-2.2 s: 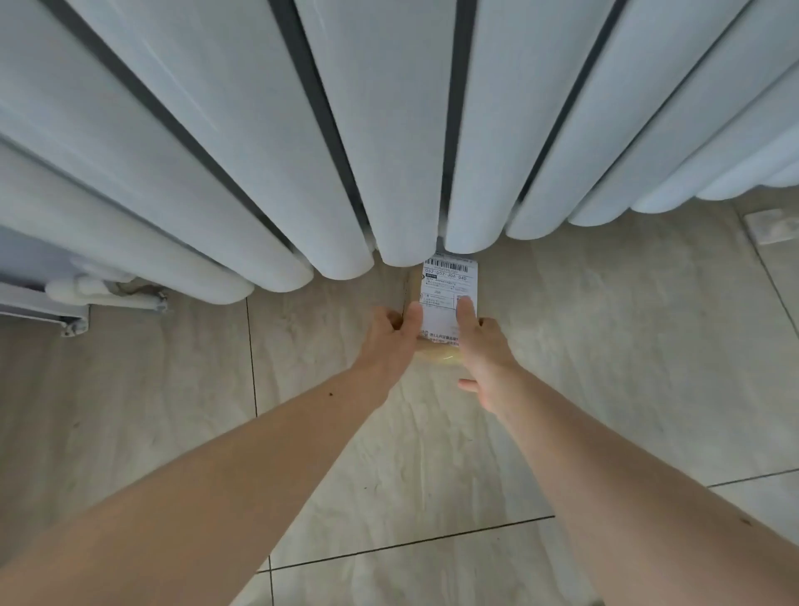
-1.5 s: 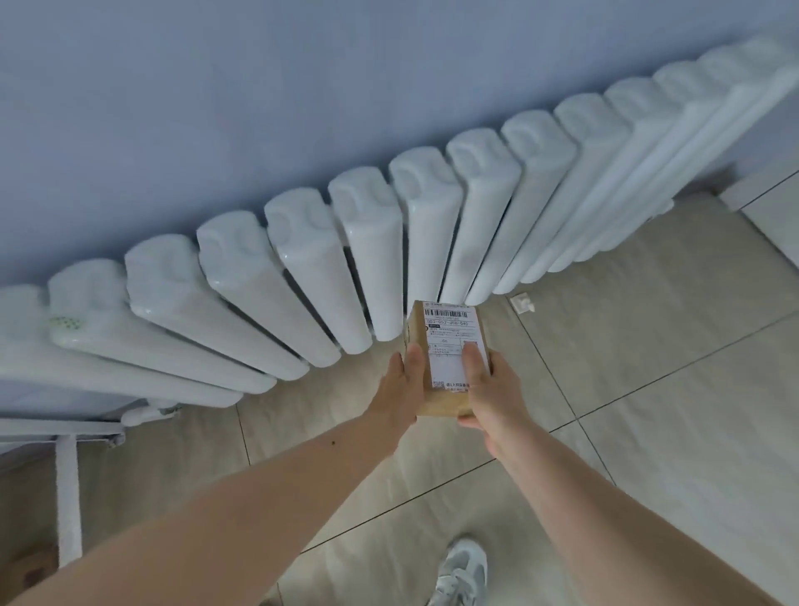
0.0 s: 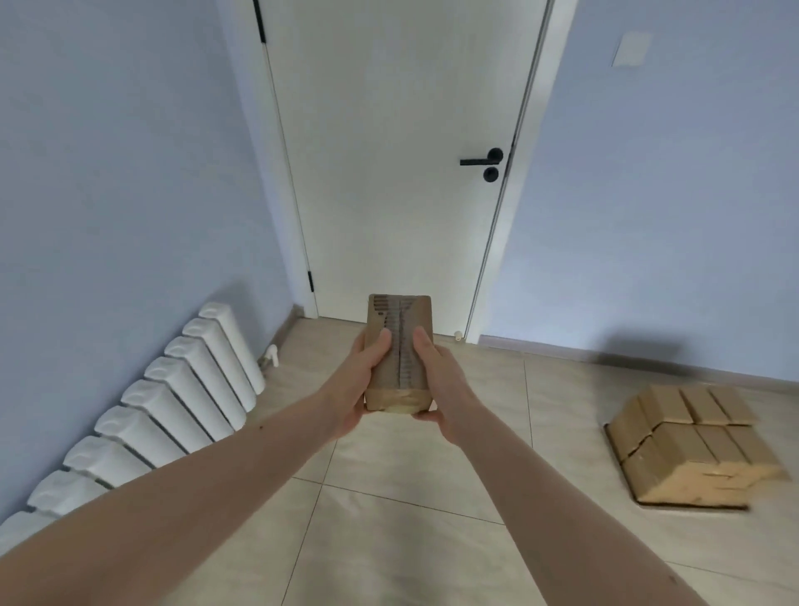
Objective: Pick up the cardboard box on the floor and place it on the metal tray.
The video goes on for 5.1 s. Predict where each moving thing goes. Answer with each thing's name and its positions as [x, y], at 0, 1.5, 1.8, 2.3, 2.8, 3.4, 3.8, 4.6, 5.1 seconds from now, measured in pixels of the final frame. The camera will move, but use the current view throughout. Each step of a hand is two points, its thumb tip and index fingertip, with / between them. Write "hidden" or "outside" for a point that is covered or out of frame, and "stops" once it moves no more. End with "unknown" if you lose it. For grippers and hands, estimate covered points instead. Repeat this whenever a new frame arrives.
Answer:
small cardboard box with shipping label: [399, 351] outside outside outside outside outside outside [798, 459] outside
left hand: [392, 329]/[395, 327] outside outside outside outside outside/[790, 419] outside/[787, 430] outside/[779, 432] outside/[778, 433]
right hand: [414, 327]/[408, 346] outside outside outside outside outside outside outside/[794, 453] outside/[793, 454]

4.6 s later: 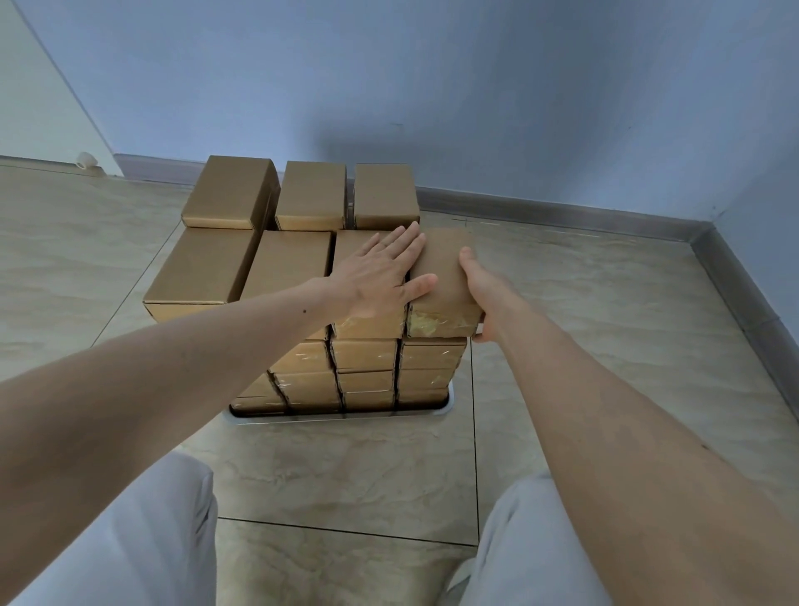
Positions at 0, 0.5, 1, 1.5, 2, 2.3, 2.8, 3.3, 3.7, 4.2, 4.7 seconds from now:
left hand: [431, 276]/[421, 230] [431, 281]/[418, 232] [435, 283]/[420, 233] [434, 282]/[417, 231] [435, 283]/[418, 231] [425, 283]/[411, 229] [343, 282]/[336, 221] [232, 356]/[214, 248] [236, 350]/[216, 261] [232, 354]/[214, 260] [227, 353]/[216, 258]
right hand: [461, 246]/[461, 279] [456, 249]/[456, 280] [461, 250]/[464, 280] [456, 249]/[458, 280] [455, 249]/[455, 280] [461, 243]/[467, 277] [425, 228]/[473, 234] [265, 322]/[302, 240] [279, 340]/[275, 257] [300, 325]/[278, 261] [294, 335]/[279, 263]

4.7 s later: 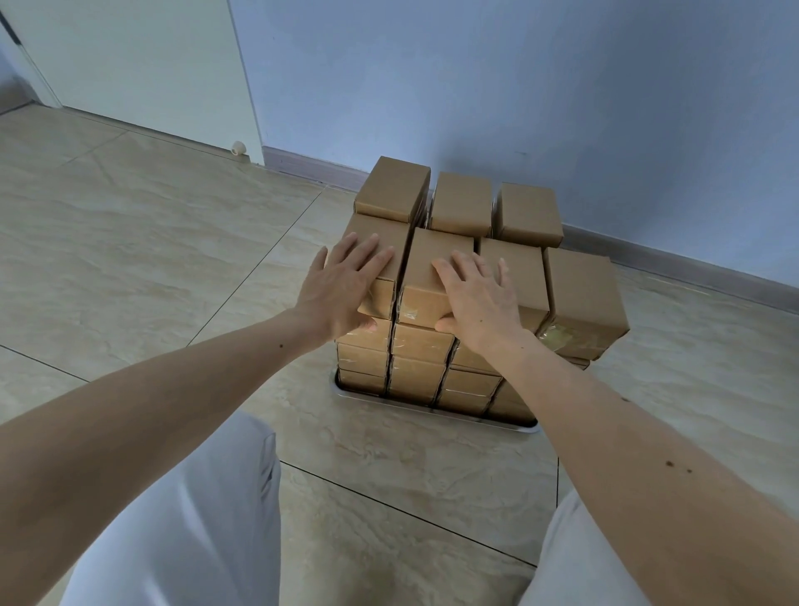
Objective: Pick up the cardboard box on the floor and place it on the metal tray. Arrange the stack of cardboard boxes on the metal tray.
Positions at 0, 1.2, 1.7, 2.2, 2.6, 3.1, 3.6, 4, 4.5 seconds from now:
stack of brown cardboard boxes: [444, 286] [444, 286] [444, 286] [444, 286] [444, 286] [444, 286] [444, 286] [444, 286] [450, 302]
left hand: [375, 325]/[386, 242] [368, 334]/[344, 306] [371, 331]/[331, 277] [368, 329]/[323, 272] [373, 329]/[328, 274] [378, 337]/[322, 284] [383, 368]/[319, 320] [386, 387]/[315, 355] [399, 399]/[333, 375]
right hand: [435, 321]/[436, 256] [427, 335]/[438, 252] [427, 335]/[440, 252] [427, 332]/[440, 251] [427, 330]/[440, 250] [432, 347]/[449, 255] [477, 423]/[472, 345] [474, 457]/[501, 414] [486, 427]/[556, 428]

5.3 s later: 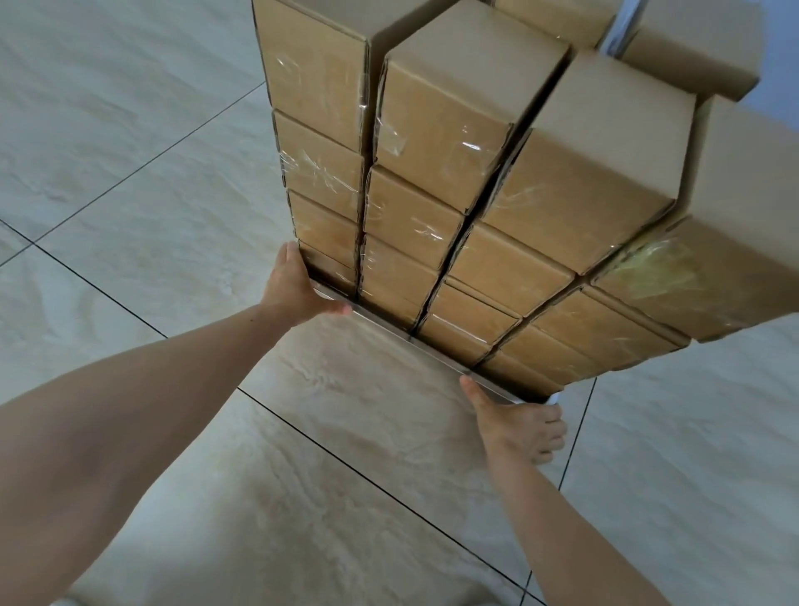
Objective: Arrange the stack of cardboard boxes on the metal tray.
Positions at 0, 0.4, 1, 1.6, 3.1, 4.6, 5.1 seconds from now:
metal tray: [415, 340] [415, 333] [410, 333] [409, 331] [454, 267] [486, 206] [491, 199]
stack of brown cardboard boxes: [481, 187] [482, 183] [509, 171] [515, 171] [545, 107] [577, 51] [584, 45]
left hand: [352, 308]/[310, 252] [352, 302]/[313, 245] [339, 299]/[320, 236] [335, 290]/[321, 242] [385, 231]/[370, 191] [425, 169]/[415, 136] [431, 165]/[416, 132]
right hand: [468, 374]/[555, 410] [466, 369]/[550, 407] [467, 371]/[552, 398] [462, 376]/[533, 395] [508, 296]/[569, 315] [533, 230]/[583, 252] [539, 222]/[590, 241]

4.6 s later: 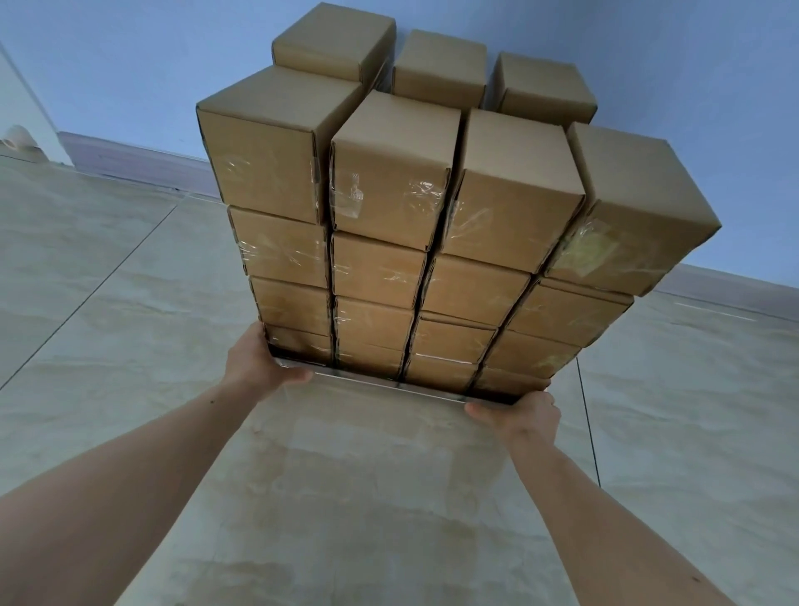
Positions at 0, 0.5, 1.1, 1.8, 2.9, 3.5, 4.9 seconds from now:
small cardboard box with shipping label: [632, 209] [632, 209] [632, 209] [632, 209] [632, 209] [632, 209] [618, 185]
stack of brown cardboard boxes: [437, 212] [441, 203] [439, 207] [436, 193] [436, 203] [428, 211] [440, 176]
left hand: [312, 376]/[286, 338] [317, 363]/[287, 327] [318, 362]/[278, 318] [331, 347]/[284, 319] [379, 32]/[311, 29] [393, 47]/[327, 46] [368, 100]/[300, 83]
right hand: [464, 403]/[524, 403] [466, 389]/[526, 386] [465, 392]/[529, 385] [380, 351]/[456, 359] [510, 26]/[556, 76] [488, 62]/[554, 86] [555, 137]/[633, 167]

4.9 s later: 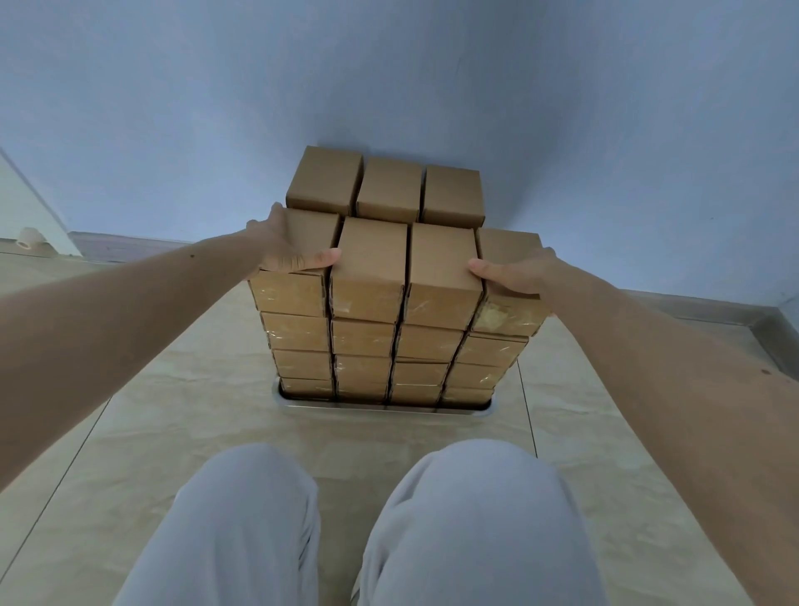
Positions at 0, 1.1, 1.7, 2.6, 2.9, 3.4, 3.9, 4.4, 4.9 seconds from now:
left hand: [344, 257]/[291, 224] [293, 316]/[218, 234] [295, 334]/[258, 262] [297, 338]/[275, 278] [295, 364]/[264, 283] [350, 396]/[288, 382] [443, 414]/[428, 379] [476, 355]/[513, 263] [471, 340]/[515, 269]
right hand: [468, 261]/[526, 262] [377, 330]/[441, 244] [325, 340]/[318, 250] [328, 332]/[329, 250] [337, 324]/[334, 258] [420, 404]/[440, 328] [483, 396]/[521, 368] [491, 354]/[542, 293] [493, 348]/[533, 291]

